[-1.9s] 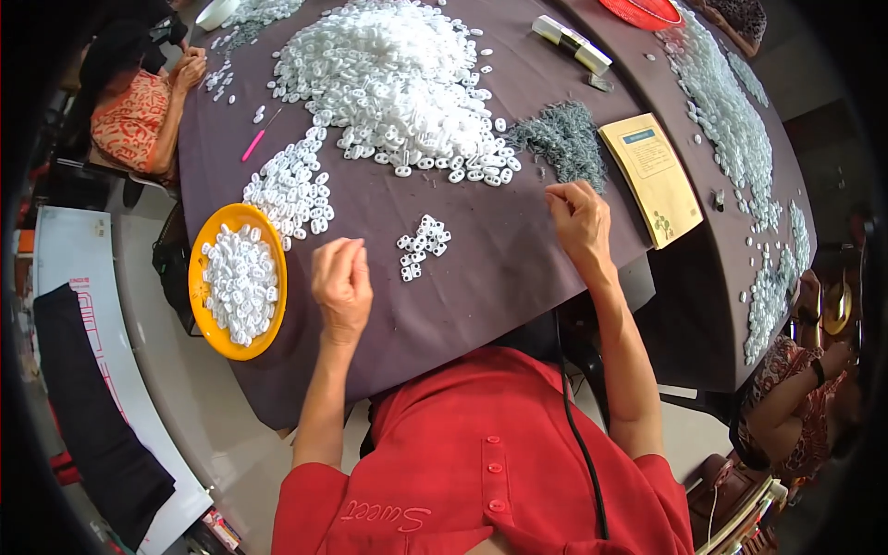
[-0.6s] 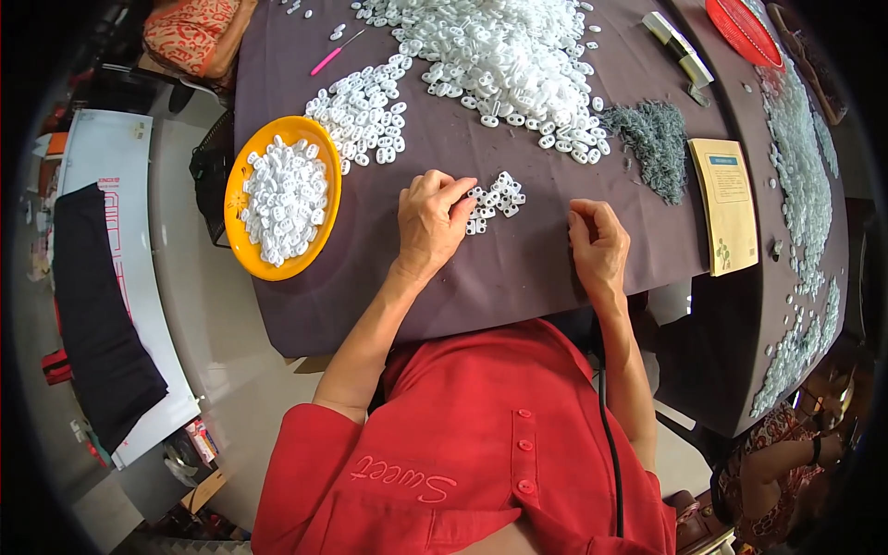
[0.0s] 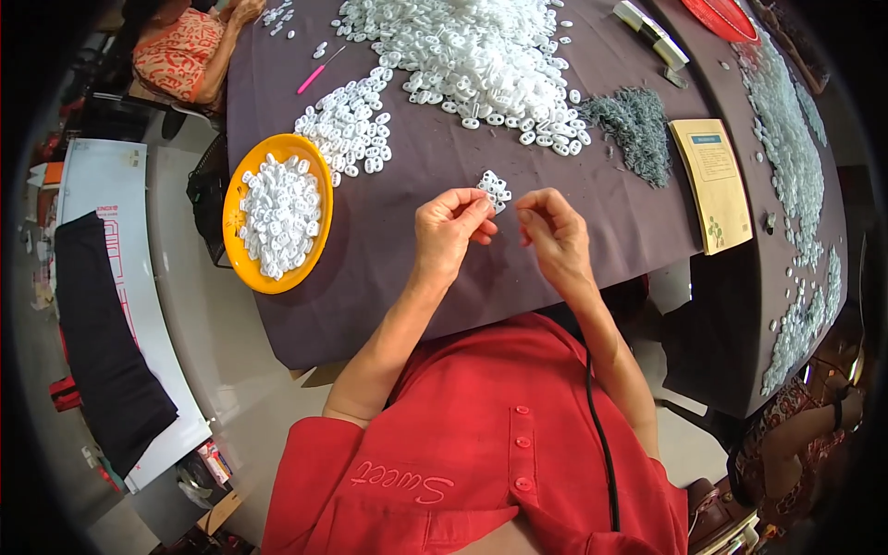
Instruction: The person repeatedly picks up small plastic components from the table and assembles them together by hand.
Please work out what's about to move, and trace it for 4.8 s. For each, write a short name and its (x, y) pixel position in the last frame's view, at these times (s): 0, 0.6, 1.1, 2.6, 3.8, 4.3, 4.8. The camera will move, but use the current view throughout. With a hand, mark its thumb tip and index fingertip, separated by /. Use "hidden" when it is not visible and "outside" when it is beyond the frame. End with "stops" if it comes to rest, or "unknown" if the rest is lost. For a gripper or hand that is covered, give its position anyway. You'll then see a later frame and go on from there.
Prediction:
white oval plastic piece with dark holes: (491, 211) (514, 218) (518, 222) (527, 224) hidden hidden (502, 222)
white oval plastic cap: (527, 137) (527, 137) (527, 137) (527, 137) (523, 146) (522, 174) (538, 186)
left hand: (483, 198)/(486, 194) (509, 224)/(513, 219) (515, 223)/(517, 215) (526, 225)/(528, 228) unknown
right hand: (526, 211)/(523, 207) (529, 217)/(527, 216) (530, 219)/(528, 220) (538, 224)/(536, 212) (530, 150)/(531, 141) (547, 185)/(550, 176) (535, 184)/(531, 170)

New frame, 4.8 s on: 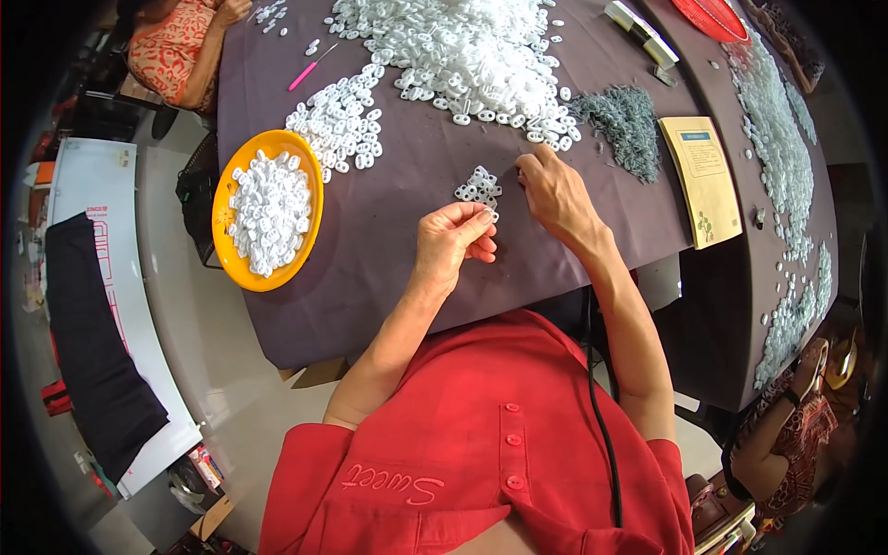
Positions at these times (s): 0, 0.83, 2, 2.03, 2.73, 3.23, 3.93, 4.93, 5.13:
white oval plastic piece with dark holes: (494, 216) (535, 224) (527, 219) (527, 219) (535, 217) (530, 227) (529, 225) (527, 232) (526, 232)
white oval plastic cap: (530, 181) (561, 204) (531, 211) (531, 211) (537, 215) (530, 225) (531, 224) (527, 230) (526, 231)
left hand: (486, 212)/(491, 211) (528, 217)/(531, 217) (525, 212)/(528, 214) (524, 213)/(528, 215) (532, 214)/(539, 219) (520, 208)/(530, 216) (521, 214)/(529, 219) (520, 220)/(525, 230) (518, 217)/(524, 229)
right hand: (526, 179)/(523, 166) (562, 206)/(553, 196) (534, 219)/(530, 204) (534, 219)/(530, 203) (540, 228)/(538, 204) (530, 234)/(528, 209) (529, 232)/(526, 213) (525, 244)/(525, 217) (524, 244)/(524, 217)

